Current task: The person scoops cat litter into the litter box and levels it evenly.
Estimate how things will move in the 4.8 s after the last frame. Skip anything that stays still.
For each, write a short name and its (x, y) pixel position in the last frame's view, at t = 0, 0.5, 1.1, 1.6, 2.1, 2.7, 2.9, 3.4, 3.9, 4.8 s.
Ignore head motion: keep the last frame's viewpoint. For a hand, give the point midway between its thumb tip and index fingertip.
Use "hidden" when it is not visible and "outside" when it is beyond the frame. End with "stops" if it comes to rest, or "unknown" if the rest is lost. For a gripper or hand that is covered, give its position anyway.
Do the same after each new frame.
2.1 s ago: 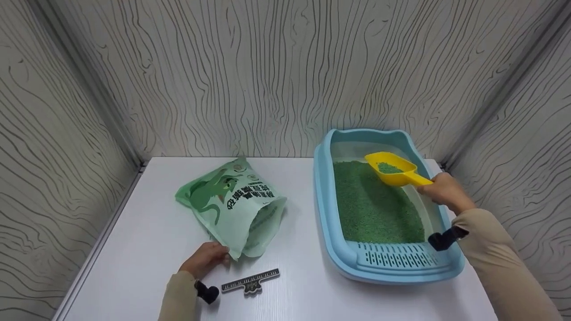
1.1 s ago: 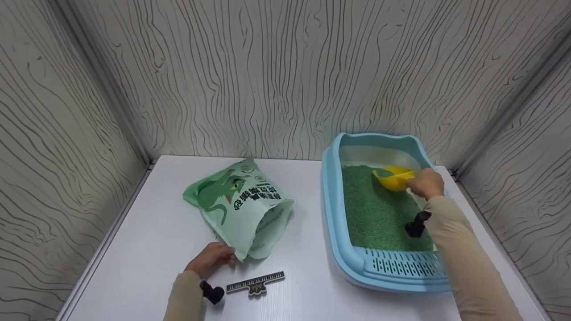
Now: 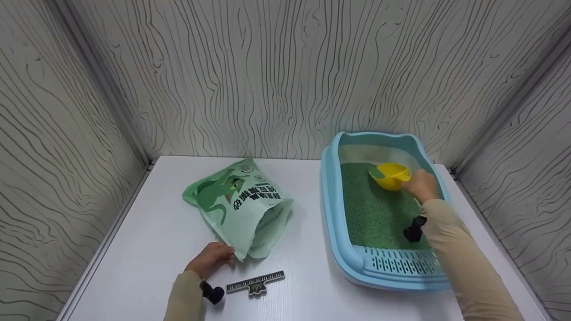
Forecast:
yellow plastic scoop: (392, 177) (409, 172) (410, 171) (399, 177) (395, 183) (391, 185) (387, 182) (378, 175) (365, 167) (329, 172)
right hand: (413, 193) (428, 195) (436, 199) (429, 206) (425, 216) (423, 218) (419, 219) (410, 215) (396, 210) (353, 215)

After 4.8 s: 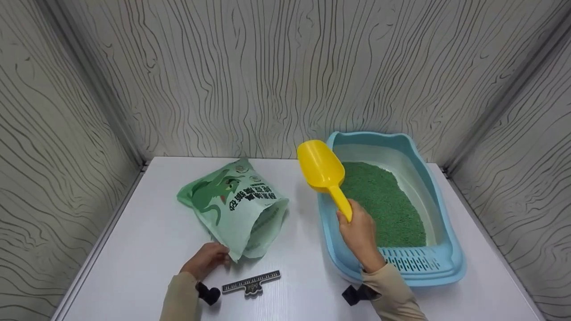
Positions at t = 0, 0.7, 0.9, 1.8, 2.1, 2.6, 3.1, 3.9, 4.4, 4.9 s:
yellow plastic scoop: (324, 172) (304, 181) (299, 182) (298, 194) (300, 197) stops
left hand: (236, 260) (236, 259) (236, 260) (212, 259) (207, 257) stops
right hand: (348, 214) (321, 222) (314, 222) (310, 231) (309, 235) (310, 241) (309, 246) (302, 239) (282, 228) (278, 227)

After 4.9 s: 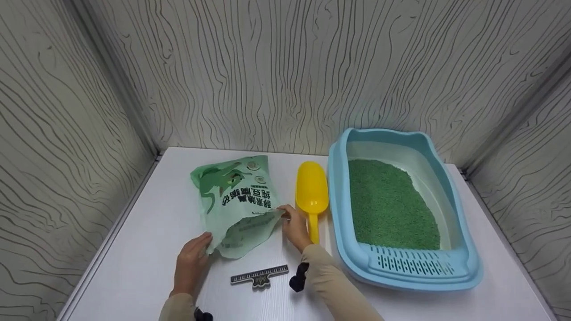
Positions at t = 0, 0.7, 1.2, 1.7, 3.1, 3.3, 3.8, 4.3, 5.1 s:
left hand: (217, 251) (207, 250) (203, 250) (204, 249) stops
right hand: (288, 222) (292, 218) (294, 218) (296, 221) (297, 226) (297, 226) (290, 238) (283, 257) (269, 293)

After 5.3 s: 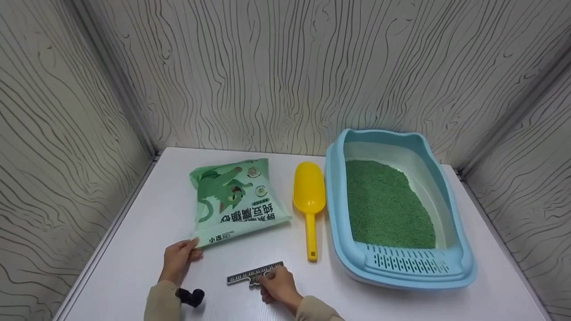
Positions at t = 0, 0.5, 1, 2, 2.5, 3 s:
metal bag clip: (255, 274) (249, 269) (244, 255) (244, 234) stops
right hand: (267, 290) (262, 279) (256, 268) (255, 247) (253, 245) (257, 249)

